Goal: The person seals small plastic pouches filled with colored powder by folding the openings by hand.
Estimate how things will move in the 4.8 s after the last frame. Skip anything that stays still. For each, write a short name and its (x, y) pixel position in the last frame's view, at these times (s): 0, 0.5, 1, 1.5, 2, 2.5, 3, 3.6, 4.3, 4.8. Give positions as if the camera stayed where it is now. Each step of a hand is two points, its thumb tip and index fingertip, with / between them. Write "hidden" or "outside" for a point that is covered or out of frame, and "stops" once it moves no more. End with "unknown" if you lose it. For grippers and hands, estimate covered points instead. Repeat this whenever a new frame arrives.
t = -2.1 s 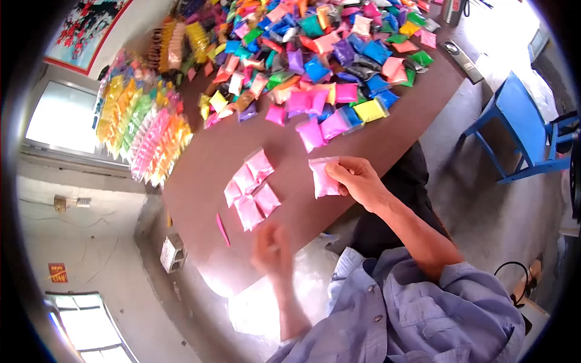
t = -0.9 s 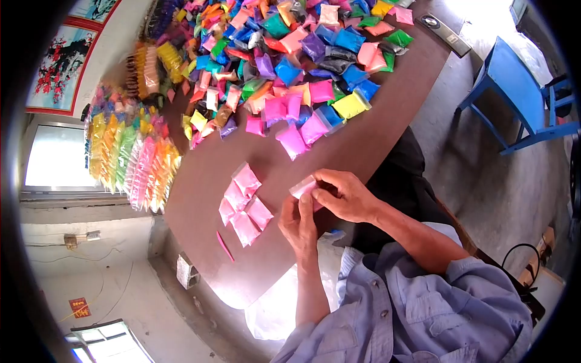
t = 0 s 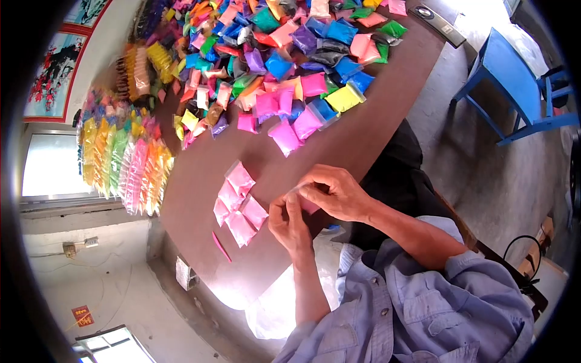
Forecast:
light pink powder pouch: (304, 200) (295, 192) (295, 190) (297, 184) (299, 176) (296, 184) (299, 191) stops
left hand: (290, 194)/(294, 194) (294, 193)/(301, 198) (294, 194)/(300, 196) (301, 193)/(305, 192) (306, 193)/(303, 185) (294, 191)/(297, 187) (295, 193)/(298, 194) (291, 197)/(296, 196) (288, 197)/(294, 197) (293, 196)/(298, 196)
right hand: (306, 190)/(301, 184) (303, 191)/(302, 185) (303, 191)/(304, 184) (307, 183)/(310, 182) (309, 181)/(311, 175) (308, 190)/(309, 181) (308, 191)/(310, 184) (308, 193)/(307, 186) stops

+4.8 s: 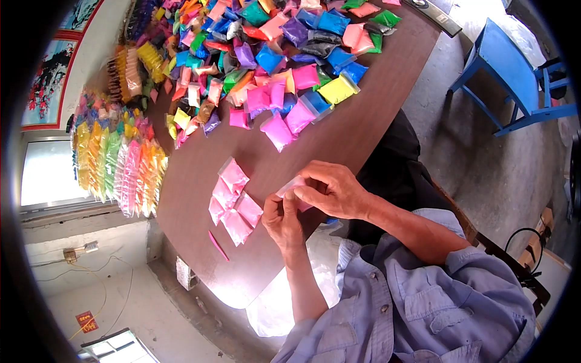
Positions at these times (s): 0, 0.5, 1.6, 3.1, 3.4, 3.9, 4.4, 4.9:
light pink powder pouch: (294, 191) (295, 187) (292, 183) (298, 192) (298, 194) (298, 192) (302, 182) (299, 191)
left hand: (288, 192)/(292, 192) (290, 191)/(296, 195) (295, 191)/(295, 190) (288, 192)/(293, 191) (287, 193)/(292, 191) (290, 192)/(293, 198) (310, 198)/(295, 186) (291, 192)/(294, 192)
right hand: (302, 190)/(301, 183) (301, 184)/(302, 178) (301, 182)/(301, 170) (302, 186)/(299, 179) (302, 187)/(297, 184) (302, 184)/(300, 177) (308, 180)/(301, 172) (305, 181)/(302, 178)

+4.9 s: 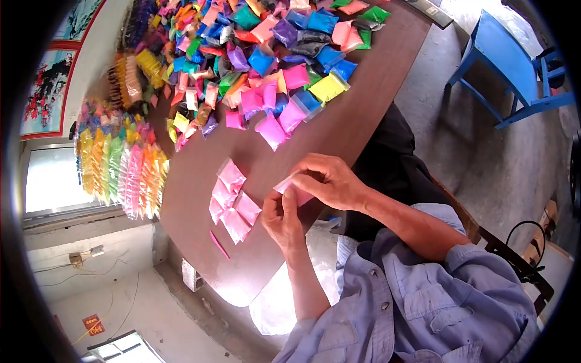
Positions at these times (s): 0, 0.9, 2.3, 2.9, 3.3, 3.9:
light pink powder pouch: (292, 188) (291, 186) (296, 192) (300, 186) (301, 188) (308, 188)
thin pink plastic tool: (220, 244) (220, 244) (220, 244) (211, 243) (284, 206) (305, 185)
left hand: (285, 190)/(289, 189) (296, 189)/(293, 199) (248, 220)/(251, 218) (212, 249)/(213, 250) (280, 221)/(280, 219) (294, 197)/(294, 196)
right hand: (297, 178)/(295, 175) (296, 176)/(295, 175) (294, 183)/(293, 179) (309, 201)/(307, 185) (317, 207)/(314, 202) (323, 208)/(320, 204)

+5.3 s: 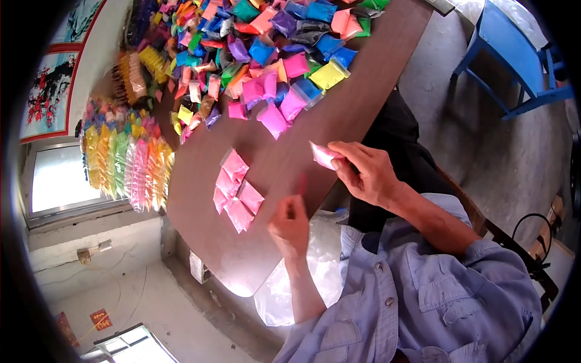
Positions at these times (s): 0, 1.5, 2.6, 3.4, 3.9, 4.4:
thin pink plastic tool: (301, 187) (281, 191) (278, 185) (276, 186) (308, 204) (282, 214)
left hand: (296, 199)/(296, 199) (278, 202)/(279, 205) (276, 197)/(276, 200) (274, 198)/(275, 202) (303, 216)/(302, 216) (283, 227)/(282, 227)
right hand: (333, 165)/(333, 149) (343, 152)/(344, 143) stops

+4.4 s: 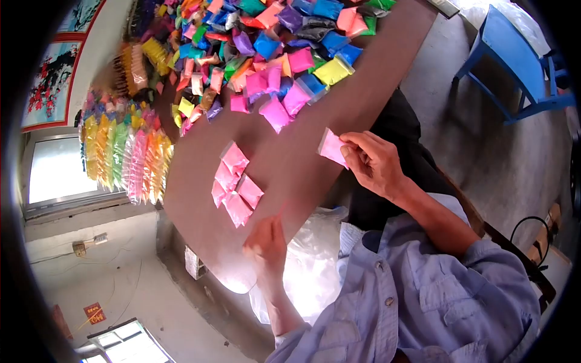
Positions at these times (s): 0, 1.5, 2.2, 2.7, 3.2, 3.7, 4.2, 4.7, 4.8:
thin pink plastic tool: (282, 209) (323, 144) (303, 158) (310, 219) (314, 174) (335, 154) (330, 146) (310, 152) (322, 157)
left hand: (282, 222)/(281, 222) (314, 155)/(311, 159) (299, 169)/(297, 174) (302, 228)/(299, 227) (307, 188)/(304, 189) (320, 163)/(318, 164) (317, 156)/(315, 158) (305, 165)/(303, 168) (312, 169)/(311, 172)
right hand: (344, 148)/(345, 139) (344, 157)/(349, 151) stops

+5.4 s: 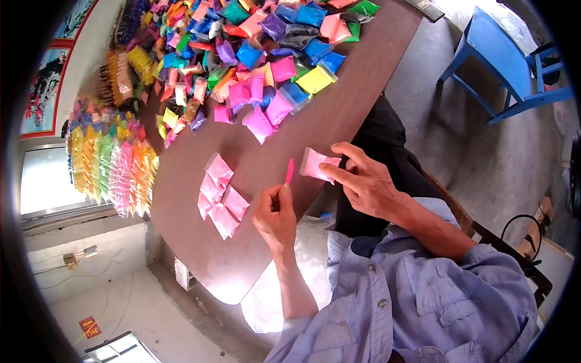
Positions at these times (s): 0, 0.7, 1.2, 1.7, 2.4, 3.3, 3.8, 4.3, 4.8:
light pink powder pouch: (319, 165) (323, 171) (320, 172) (320, 166) (275, 172) (242, 186) stops
thin pink plastic tool: (290, 172) (320, 169) (306, 163) (288, 178) (273, 204) (264, 230) stops
left hand: (284, 186)/(283, 190) (309, 181)/(307, 183) (302, 175)/(298, 179) (286, 191)/(284, 195) (277, 222)/(275, 221) (261, 247)/(259, 246) (262, 243)/(262, 246) (270, 228)/(261, 228) (273, 229)/(260, 225)
right hand: (339, 178)/(329, 169) (330, 170)/(340, 161) (328, 171)/(339, 166) (329, 167)/(339, 164) (283, 173)/(290, 167) (247, 192)/(256, 185) (248, 197)/(250, 185) (309, 71)/(317, 73) outside

